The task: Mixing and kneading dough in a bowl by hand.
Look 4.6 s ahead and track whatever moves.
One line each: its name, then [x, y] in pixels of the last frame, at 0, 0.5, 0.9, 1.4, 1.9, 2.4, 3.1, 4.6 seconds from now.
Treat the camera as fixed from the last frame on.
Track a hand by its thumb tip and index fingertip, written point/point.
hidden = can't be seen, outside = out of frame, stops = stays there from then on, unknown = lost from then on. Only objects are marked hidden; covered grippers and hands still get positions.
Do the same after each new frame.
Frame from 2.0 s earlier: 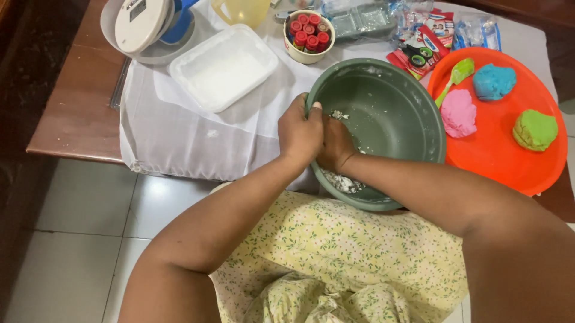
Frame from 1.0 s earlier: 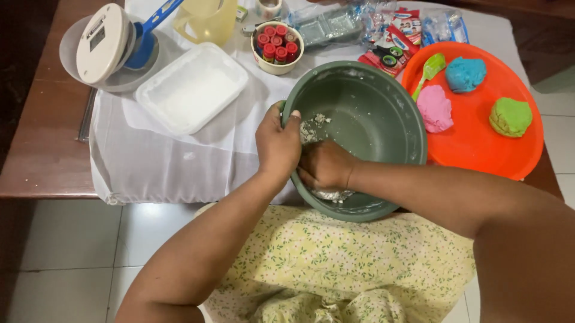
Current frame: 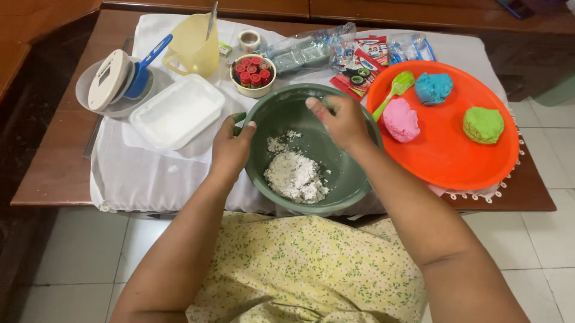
left hand: [252, 124]/[245, 116] [252, 126]/[238, 109] [306, 137]/[301, 135] [308, 151]/[305, 147] [283, 143]/[317, 124] [345, 148]/[317, 109] [343, 167]/[321, 113] [327, 170]/[319, 117]
right hand: [311, 102]/[325, 123] [337, 92]/[307, 108] [356, 86]/[311, 89] [376, 86]/[318, 81] [374, 85]/[326, 80] [367, 92]/[309, 80] [371, 93]/[308, 80] [364, 99]/[315, 76]

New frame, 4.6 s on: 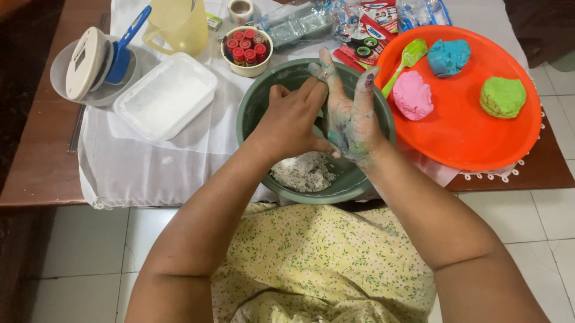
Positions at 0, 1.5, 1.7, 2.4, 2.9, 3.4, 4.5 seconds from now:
left hand: [332, 156]/[322, 97] [309, 105]/[320, 99] [309, 130]/[296, 127] [309, 130]/[297, 131] [314, 141]/[320, 107] [301, 124]/[293, 104] [321, 114]/[314, 122]
right hand: [377, 75]/[317, 48] [320, 103]/[330, 63] [329, 108]/[337, 66] [335, 101]/[338, 68] [393, 56]/[348, 60] [363, 56]/[329, 58] [398, 69]/[346, 47]

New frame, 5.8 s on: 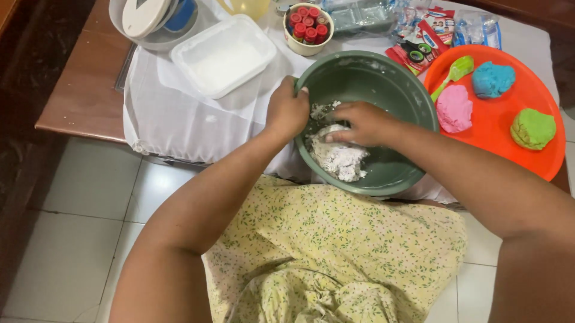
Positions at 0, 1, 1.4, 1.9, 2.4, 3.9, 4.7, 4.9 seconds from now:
crumbly whitish-lilac dough: [339, 154] [331, 166] [324, 167] [337, 177] [334, 158] [337, 171] [344, 128] [338, 167]
left hand: [302, 90]/[298, 83] [307, 88]/[305, 91] [305, 87]/[304, 90] [305, 93]/[304, 94] [304, 94]/[306, 88] [308, 91]/[307, 88] [308, 91]/[309, 89] [309, 96]/[309, 94]
right hand: [328, 138]/[331, 125] [302, 120]/[301, 132] [320, 166]/[319, 160] [307, 153]/[315, 152] [323, 133]/[327, 138] [308, 149]/[323, 150] [310, 134]/[308, 140] [303, 135]/[309, 143]

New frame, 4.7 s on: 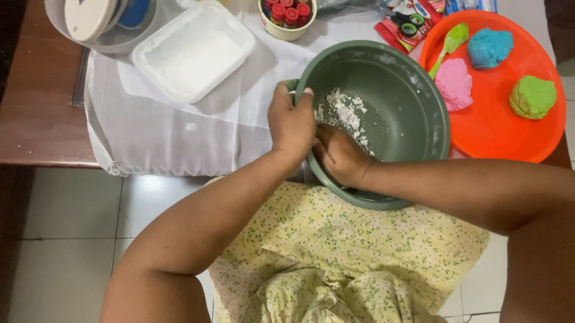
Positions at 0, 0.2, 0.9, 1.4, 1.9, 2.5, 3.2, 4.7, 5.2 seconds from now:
green plastic mixing bowl: [372, 124] [372, 128] [367, 125] [373, 126] [403, 103] [382, 86] [380, 99] [382, 117] [380, 117]
crumbly whitish-lilac dough: [349, 126] [346, 169] [335, 146] [352, 179] [347, 116] [335, 127] hidden hidden [327, 164]
left hand: [306, 90]/[305, 87] [308, 97]/[307, 93] [300, 94]/[301, 90] [306, 99]/[308, 92] [331, 88]/[349, 53] [316, 81]/[304, 52] [318, 70]/[328, 49] [308, 102]/[312, 83] [304, 105]/[300, 81]
right hand: [313, 139]/[310, 144] [304, 140]/[310, 146] [330, 178]/[336, 175] [313, 159]/[317, 155] [365, 81]/[364, 95] [352, 84]/[350, 108] [302, 136]/[296, 132] [307, 158]/[303, 149] [320, 123]/[323, 134]

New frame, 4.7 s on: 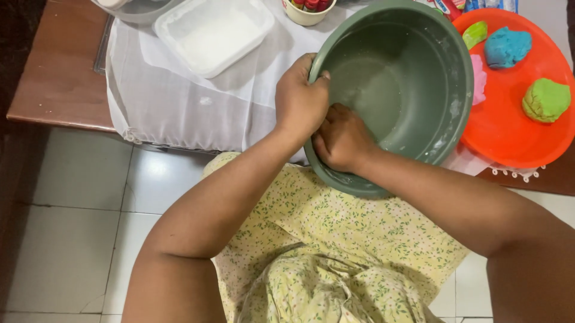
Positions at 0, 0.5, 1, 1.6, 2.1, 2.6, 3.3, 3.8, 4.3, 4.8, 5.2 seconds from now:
green plastic mixing bowl: [390, 98] [389, 97] [386, 103] [378, 96] [383, 101] [377, 98] [381, 103] [376, 98] [376, 98] [366, 96] [372, 98]
crumbly whitish-lilac dough: hidden [333, 143] [335, 148] [337, 155] [340, 157] [342, 159] [340, 157] [339, 155] [342, 162] [338, 157] [337, 138]
left hand: [321, 78]/[326, 61] [317, 81]/[316, 57] [318, 74]/[321, 58] [312, 79]/[315, 60] [315, 81]/[319, 61] [307, 86]/[307, 63] [317, 75]/[317, 62] [317, 78]/[310, 57] [313, 80]/[314, 57] [304, 85]/[305, 58] [306, 68]/[305, 51]
right hand: [315, 135]/[312, 126] [331, 102]/[332, 114] [313, 123]/[307, 123] [319, 99]/[312, 95] [327, 153]/[325, 152] [313, 124]/[320, 134] [318, 118]/[311, 117] [314, 103]/[315, 104] [328, 149]/[335, 152] [313, 127]/[320, 129] [327, 115]/[337, 113]

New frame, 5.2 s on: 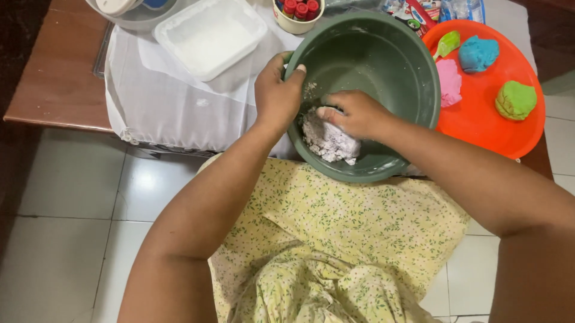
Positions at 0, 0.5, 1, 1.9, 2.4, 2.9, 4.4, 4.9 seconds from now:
green plastic mixing bowl: [362, 96] [360, 94] [359, 95] [365, 98] [384, 104] [375, 102] [367, 101] [368, 100]
crumbly whitish-lilac dough: [331, 136] [328, 138] [326, 140] [336, 151] [344, 133] [338, 154] [343, 144] [344, 125]
left hand: [300, 69]/[299, 54] [306, 70]/[304, 55] [300, 68]/[299, 56] [307, 73]/[304, 57] [322, 69]/[320, 60] [326, 72]/[319, 60] [303, 73]/[295, 57] [308, 102]/[288, 94]
right hand: [320, 114]/[329, 114] [300, 114]/[297, 119] [312, 96]/[310, 109] [303, 130]/[311, 130] [338, 99]/[342, 109] [309, 105]/[309, 109] [310, 106]/[315, 110] [374, 91]/[376, 88]

